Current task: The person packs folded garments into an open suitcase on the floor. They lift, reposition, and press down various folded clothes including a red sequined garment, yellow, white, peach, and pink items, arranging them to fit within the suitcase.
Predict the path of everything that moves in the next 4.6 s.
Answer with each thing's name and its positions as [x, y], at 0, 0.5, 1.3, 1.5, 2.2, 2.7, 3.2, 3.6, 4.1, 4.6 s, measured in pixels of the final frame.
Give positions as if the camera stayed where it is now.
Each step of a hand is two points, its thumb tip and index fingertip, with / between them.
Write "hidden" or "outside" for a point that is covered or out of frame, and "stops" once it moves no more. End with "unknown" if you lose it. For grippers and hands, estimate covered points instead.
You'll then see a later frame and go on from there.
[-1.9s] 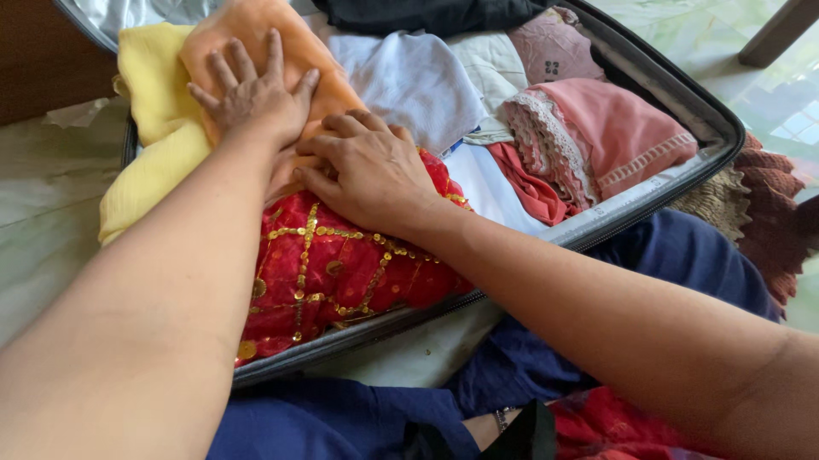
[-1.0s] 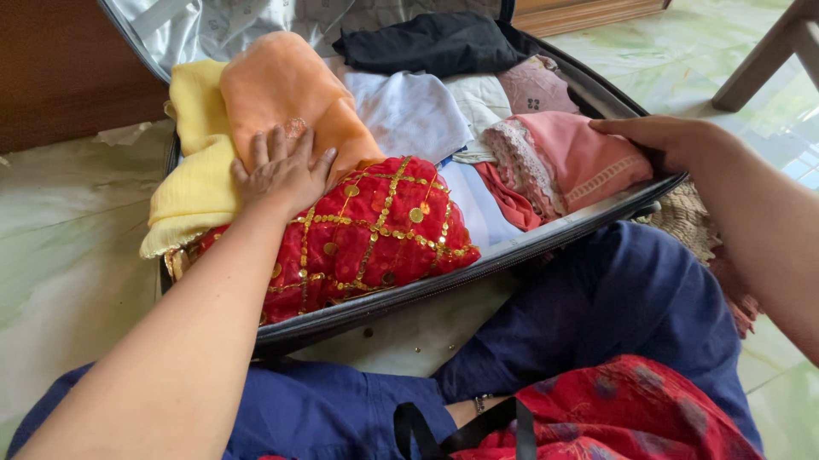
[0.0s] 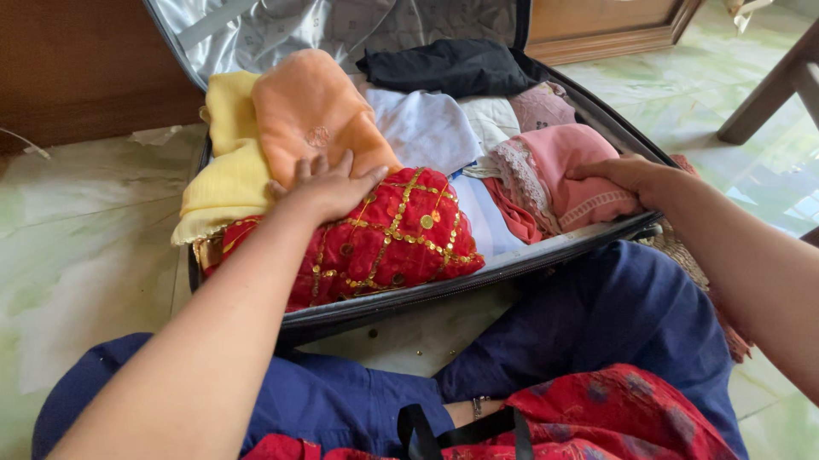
pink lace-trimmed garment: [563, 176] [583, 136] [283, 157] [278, 177] [308, 179] [300, 185] [297, 186] [281, 241] [284, 260] [298, 246]
coral red folded garment: [514, 212] [514, 212] [514, 212] [514, 212] [559, 198] [598, 140] [470, 138] [296, 134] [303, 144] [319, 143]
left hand: [385, 169]/[349, 148] [381, 170]/[345, 147] [274, 167]/[295, 132] [273, 167]/[297, 162] [290, 178]/[309, 171] [286, 180]/[307, 174] [282, 186]/[302, 176] [220, 172]/[294, 162] [283, 185]/[298, 188] [289, 178]/[312, 197]
right hand: [571, 171]/[589, 185] [604, 131]/[624, 115] [363, 137]/[361, 98] [466, 164]/[462, 131] [515, 227]/[519, 200] [610, 128]/[613, 125] unknown

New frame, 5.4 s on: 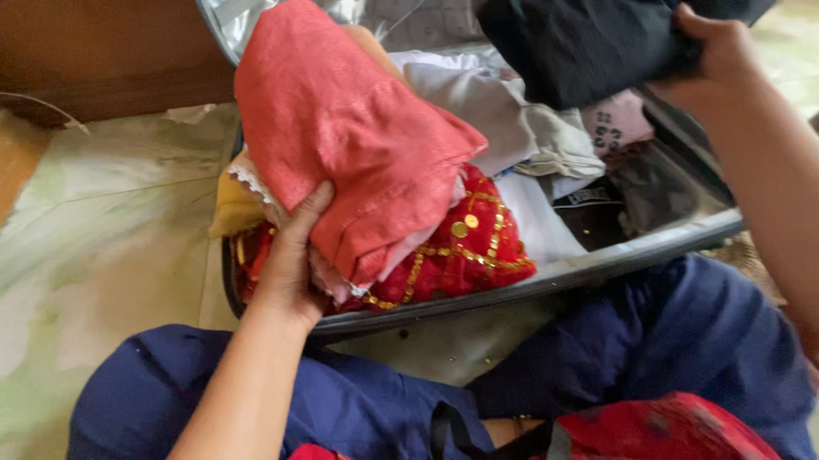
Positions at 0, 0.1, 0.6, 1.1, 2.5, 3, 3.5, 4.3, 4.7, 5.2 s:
pink lace-trimmed garment: [330, 276] [330, 280] [330, 292] [322, 298] hidden hidden hidden hidden outside outside
coral red folded garment: [352, 141] [345, 142] [340, 149] [331, 158] hidden hidden [13, 390] stops
black folded garment: [601, 45] [681, 74] [656, 166] [633, 193] [669, 209] [678, 202] stops
pale blue shirt with blue trim: [471, 112] [471, 112] [471, 112] [471, 112] [471, 112] [470, 118] [467, 91] [462, 106] [465, 100] [454, 90]
left hand: [323, 188]/[339, 213] [317, 193]/[337, 213] [317, 195]/[333, 217] [308, 207]/[326, 214] unknown
right hand: [678, 11]/[662, 10] [738, 54]/[718, 54] [688, 155]/[680, 159] [645, 184]/[677, 176] [559, 196]/[590, 157] [484, 116]/[506, 121] [481, 103]/[487, 77] [431, 156]/[433, 122] [423, 150]/[440, 126] [404, 110]/[426, 94]

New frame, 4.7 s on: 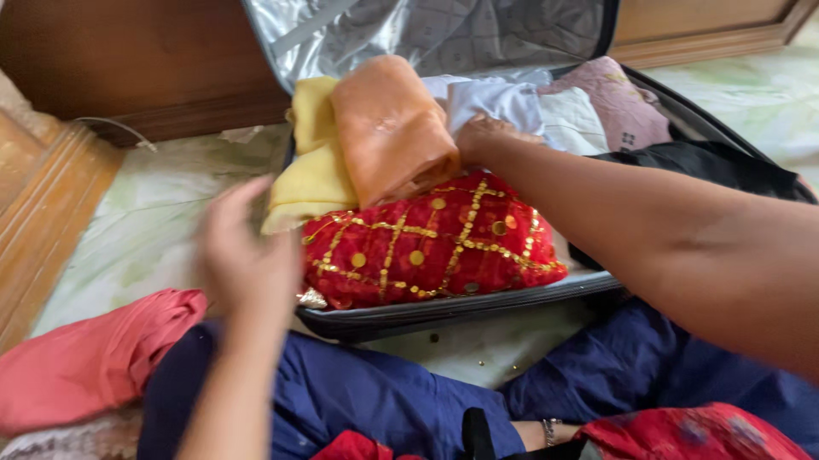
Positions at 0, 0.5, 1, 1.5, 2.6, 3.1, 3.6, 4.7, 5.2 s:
pale blue shirt with blue trim: [493, 112] [482, 104] [550, 112] [573, 70] [524, 81] stops
cream folded garment: [572, 121] [572, 121] [572, 121] [572, 121] [572, 121] [536, 118] [500, 91] [663, 84] [683, 174]
left hand: [283, 225]/[261, 189] [421, 188]/[412, 182] [423, 187]/[416, 181] [423, 185]/[414, 175] [426, 181]/[418, 170] [421, 183]/[413, 174] [420, 183]/[410, 173] [588, 108]/[588, 93] [611, 197]/[611, 172]
right hand: [452, 161]/[468, 139] [435, 125]/[455, 110] [554, 100]/[556, 109] [612, 64]/[590, 73] [479, 126]/[515, 86] [500, 140]/[513, 122] [545, 70]/[534, 47] [723, 135]/[674, 108] [689, 196]/[663, 158]

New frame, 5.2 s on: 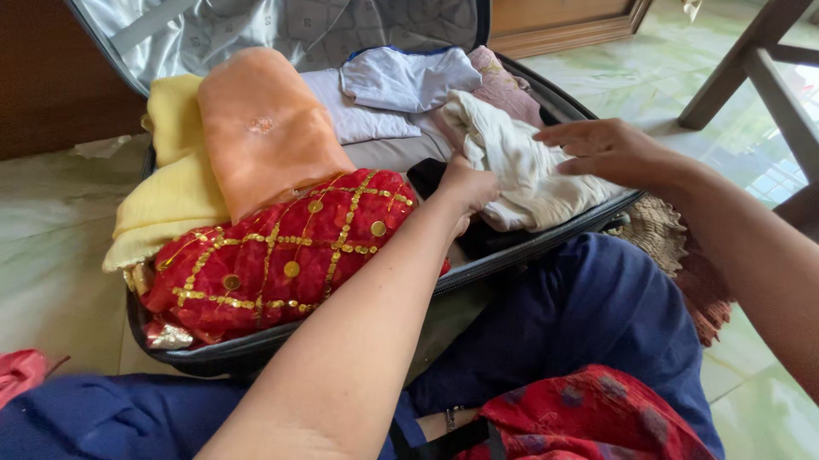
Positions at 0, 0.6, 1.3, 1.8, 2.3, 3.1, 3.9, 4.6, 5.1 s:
cream folded garment: [531, 166] [516, 178] [505, 166] [492, 189] stops
red gold-sequined garment: [288, 256] [288, 256] [288, 256] [288, 256] [288, 259] [290, 298] [539, 88] [448, 68] [459, 77]
left hand: [493, 187]/[493, 162] [474, 189]/[480, 118] [500, 209]/[486, 170] [277, 280]/[250, 227] [283, 303]/[245, 237] [257, 337]/[283, 264] [316, 237]/[301, 199] [331, 281]/[323, 248] [331, 281]/[324, 248]
right hand: [557, 182]/[534, 147] [508, 227]/[494, 144] [507, 231]/[494, 154] [453, 181]/[454, 171] [344, 236]/[340, 202] [379, 323]/[340, 225] [618, 96]/[578, 82] [508, 30]/[472, 30] [499, 79]/[488, 85]

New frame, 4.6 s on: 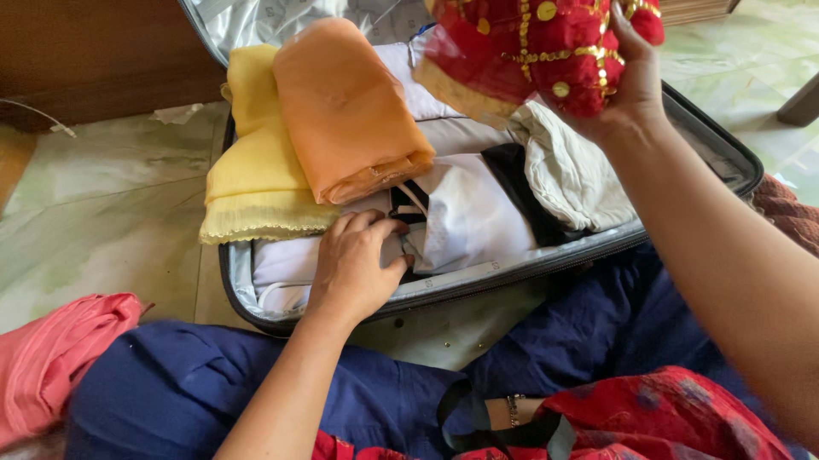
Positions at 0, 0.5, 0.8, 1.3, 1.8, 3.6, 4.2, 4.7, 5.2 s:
red gold-sequined garment: [544, 49] [545, 60] [550, 71] [540, 72] [549, 76] [553, 79] [555, 86] [557, 91] [562, 77]
right hand: [618, 8]/[573, 9] [588, 63]/[573, 70] [590, 79]/[571, 88] [556, 11]/outside [508, 111]/[520, 45] [493, 96]/[518, 55] unknown

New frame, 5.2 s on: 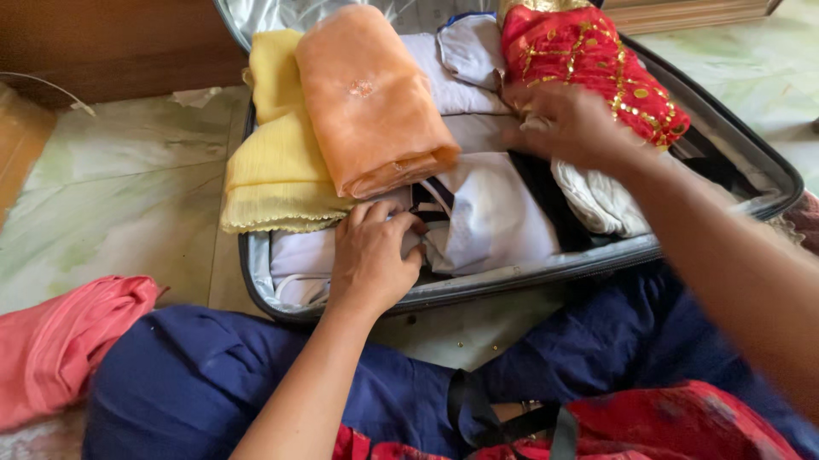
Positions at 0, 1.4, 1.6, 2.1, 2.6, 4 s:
peach folded garment: [372, 102] [381, 111] [384, 104] [352, 96] [311, 124] [312, 123]
left hand: [421, 250]/[420, 230] [377, 148]/[353, 127] [385, 136]/[363, 104] [326, 106]/[323, 64] [293, 162]/[245, 119] [339, 92]/[338, 75]
right hand: [515, 135]/[522, 98] [498, 201]/[493, 173] [499, 203]/[494, 172] [499, 200]/[494, 173] [500, 198]/[493, 171] [328, 194]/[318, 156]

